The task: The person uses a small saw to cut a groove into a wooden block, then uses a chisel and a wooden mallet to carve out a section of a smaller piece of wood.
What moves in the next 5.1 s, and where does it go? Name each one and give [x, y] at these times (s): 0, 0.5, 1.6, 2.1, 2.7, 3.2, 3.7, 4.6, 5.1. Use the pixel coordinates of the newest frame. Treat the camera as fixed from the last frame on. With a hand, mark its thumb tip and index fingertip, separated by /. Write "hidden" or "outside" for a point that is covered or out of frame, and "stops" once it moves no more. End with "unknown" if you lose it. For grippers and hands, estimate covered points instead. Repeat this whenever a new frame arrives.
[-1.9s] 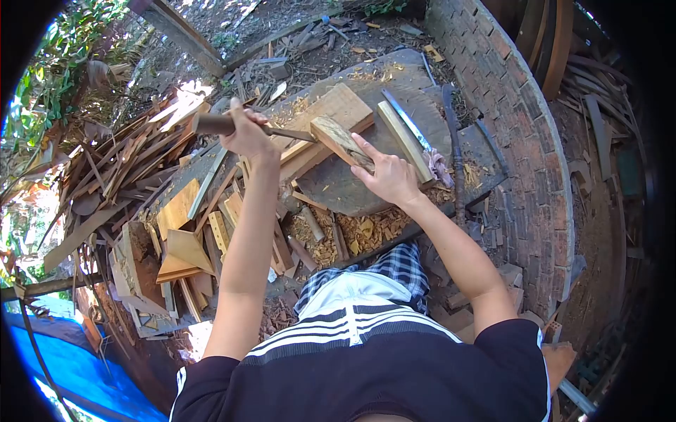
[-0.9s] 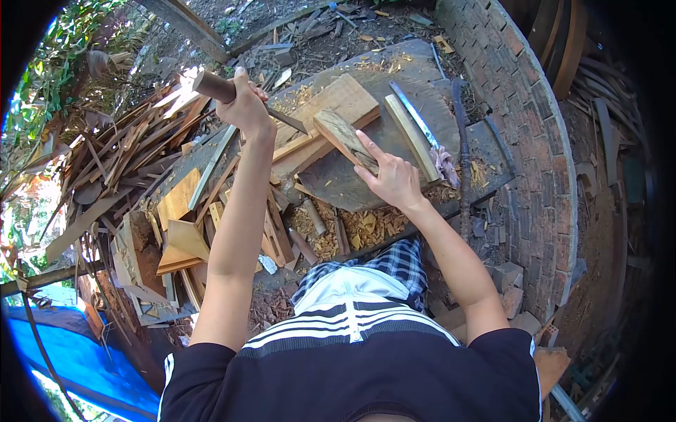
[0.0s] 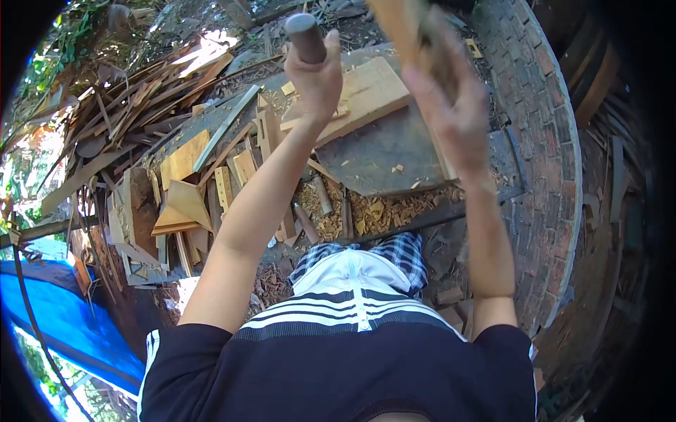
chisel with a round wooden handle: [309, 55] [310, 66] [282, 80] [269, 88] [274, 91] [284, 82] [282, 116] [288, 122] [285, 127]
dark-grained wooden block mallet: [420, 37] [305, 37] [366, 82] [367, 130] [368, 131] [368, 130] [373, 134] [378, 126] [374, 127]
small light wooden strip: [296, 122] [296, 122] [296, 122] [296, 122] [313, 131] [307, 132] [293, 143] hidden hidden
left hand: [331, 37]/[325, 48] [332, 50]/[319, 44] [294, 49]/[290, 63] [246, 55]/[253, 71] [252, 62]/[250, 73] [291, 52]/[286, 69] [309, 111]/[299, 103] [315, 127]/[314, 118] [315, 129]/[317, 115]
right hand: [412, 74]/[432, 19] [330, 74]/[323, 2] [375, 120]/[390, 76] [372, 161]/[385, 126] [372, 161]/[384, 125] [373, 161]/[386, 124] [381, 167]/[391, 130] [382, 158]/[399, 122] [380, 156]/[394, 122]

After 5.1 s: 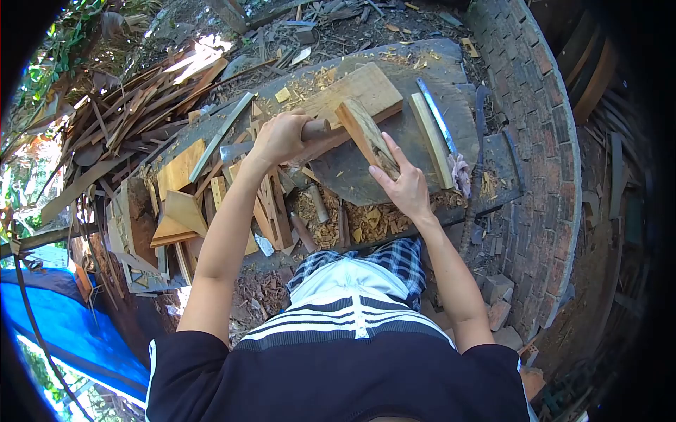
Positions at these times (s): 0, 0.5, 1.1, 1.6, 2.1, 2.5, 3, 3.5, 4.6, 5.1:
chisel with a round wooden handle: [277, 140] [264, 104] [290, 108] [299, 108] [299, 106] [297, 108] [300, 111] [283, 113] stops
dark-grained wooden block mallet: [368, 138] [368, 138] [369, 138] [368, 138] [369, 138] [369, 139] [300, 54] [267, 66] [304, 87] [288, 99]
left hand: [308, 141]/[310, 127] [248, 59]/[249, 72] [300, 78]/[290, 88] [323, 82]/[314, 91] [327, 81]/[318, 92] [326, 84]/[317, 96] [331, 92]/[324, 85] [324, 94]/[294, 72] [325, 95]/[288, 69] [306, 88]/[293, 82]
right hand: [374, 169]/[388, 133] [374, 169]/[387, 134] [375, 170]/[386, 135] [374, 170]/[387, 135] [374, 169]/[387, 133] [374, 170]/[386, 135] [385, 131]/[413, 26] [334, 152]/[333, 39] [340, 137]/[324, 45] [319, 153]/[306, 60]

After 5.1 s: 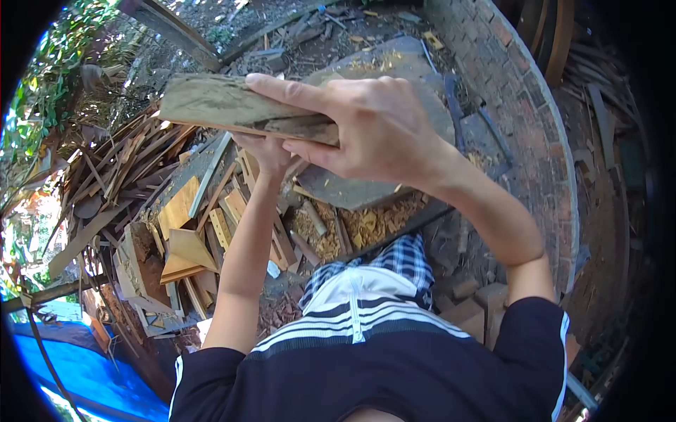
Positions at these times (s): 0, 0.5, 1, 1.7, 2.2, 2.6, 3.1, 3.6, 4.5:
chisel with a round wooden handle: [254, 129] [255, 131] [242, 147] [239, 136] [252, 109] [253, 101] [270, 100] [263, 155] [256, 151]
dark-grained wooden block mallet: [249, 109] [341, 141] [342, 140] [342, 137] [344, 139] [346, 136] [351, 139] stops
small light wooden strip: hidden [288, 149] [259, 167] [260, 169] hidden hidden hidden hidden [267, 126]
left hand: [273, 105]/[261, 102] [246, 111]/[243, 113] [198, 142]/[207, 148] [226, 106]/[228, 112] [244, 79]/[243, 86] [243, 68]/[242, 76] [291, 99]/[284, 96] [289, 150]/[286, 137] [280, 146]/[281, 132]
right hand: [284, 149]/[256, 75] [353, 166]/[357, 133] [352, 167]/[357, 134] [351, 164]/[358, 135] [353, 165]/[358, 139] [355, 163]/[359, 143] stops

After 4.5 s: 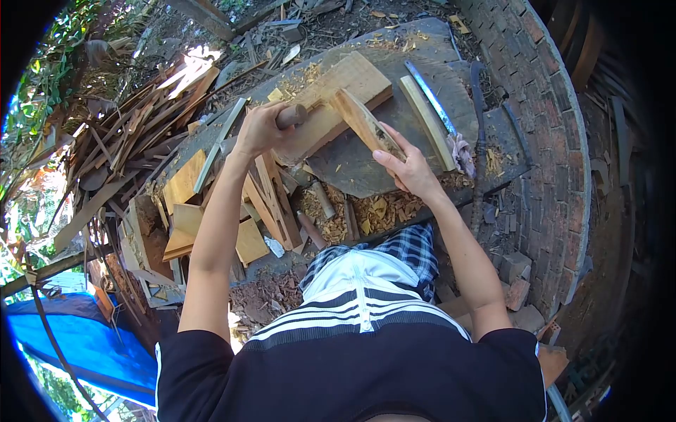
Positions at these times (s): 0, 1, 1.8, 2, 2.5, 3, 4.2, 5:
chisel with a round wooden handle: [264, 131] [246, 78] [252, 76] [252, 76] [254, 82] [246, 84] [255, 74] [234, 82]
dark-grained wooden block mallet: [369, 126] [365, 124] [365, 125] [366, 125] [327, 26] [207, 53] [197, 17] [326, 90]
left hand: [290, 127]/[292, 112] [235, 41]/[236, 51] [247, 41]/[245, 52] [246, 40]/[250, 52] [256, 55]/[256, 60] [264, 49]/[252, 47] [271, 51]/[261, 49] [224, 59]/[221, 61]
right hand: [376, 154]/[382, 130] [376, 155]/[380, 128] [377, 155]/[381, 128] [376, 154]/[381, 129] [313, 66]/outside [247, 85]/[213, 27] [242, 68]/[217, 11] [339, 118]/[345, 80]

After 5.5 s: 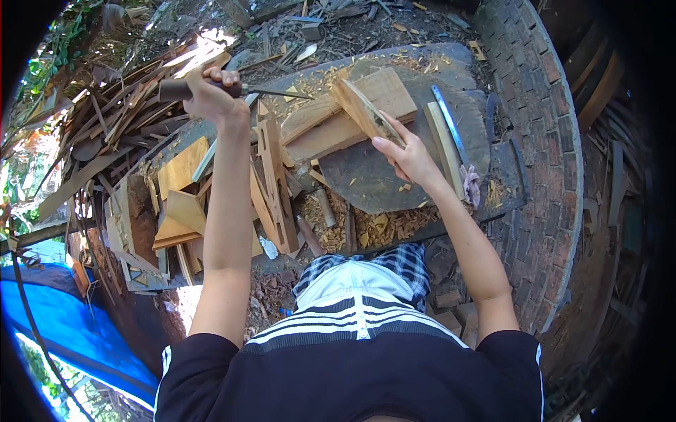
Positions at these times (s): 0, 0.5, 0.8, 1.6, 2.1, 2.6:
chisel with a round wooden handle: [235, 90] [265, 93] [277, 89] [298, 91] [301, 91] [309, 88]
dark-grained wooden block mallet: [368, 112] [374, 121] [374, 123] [376, 125] [376, 125] [425, 55]
left hand: [201, 65]/[205, 76] [252, 62]/[253, 71] [272, 54]/[266, 61] [309, 60]/[299, 65] [314, 61]/[307, 68] [336, 71]/[329, 71]
right hand: [376, 141]/[380, 116] [382, 152]/[389, 122] [382, 154]/[389, 124] [384, 154]/[390, 125] [383, 155]/[390, 124] [419, 86]/outside

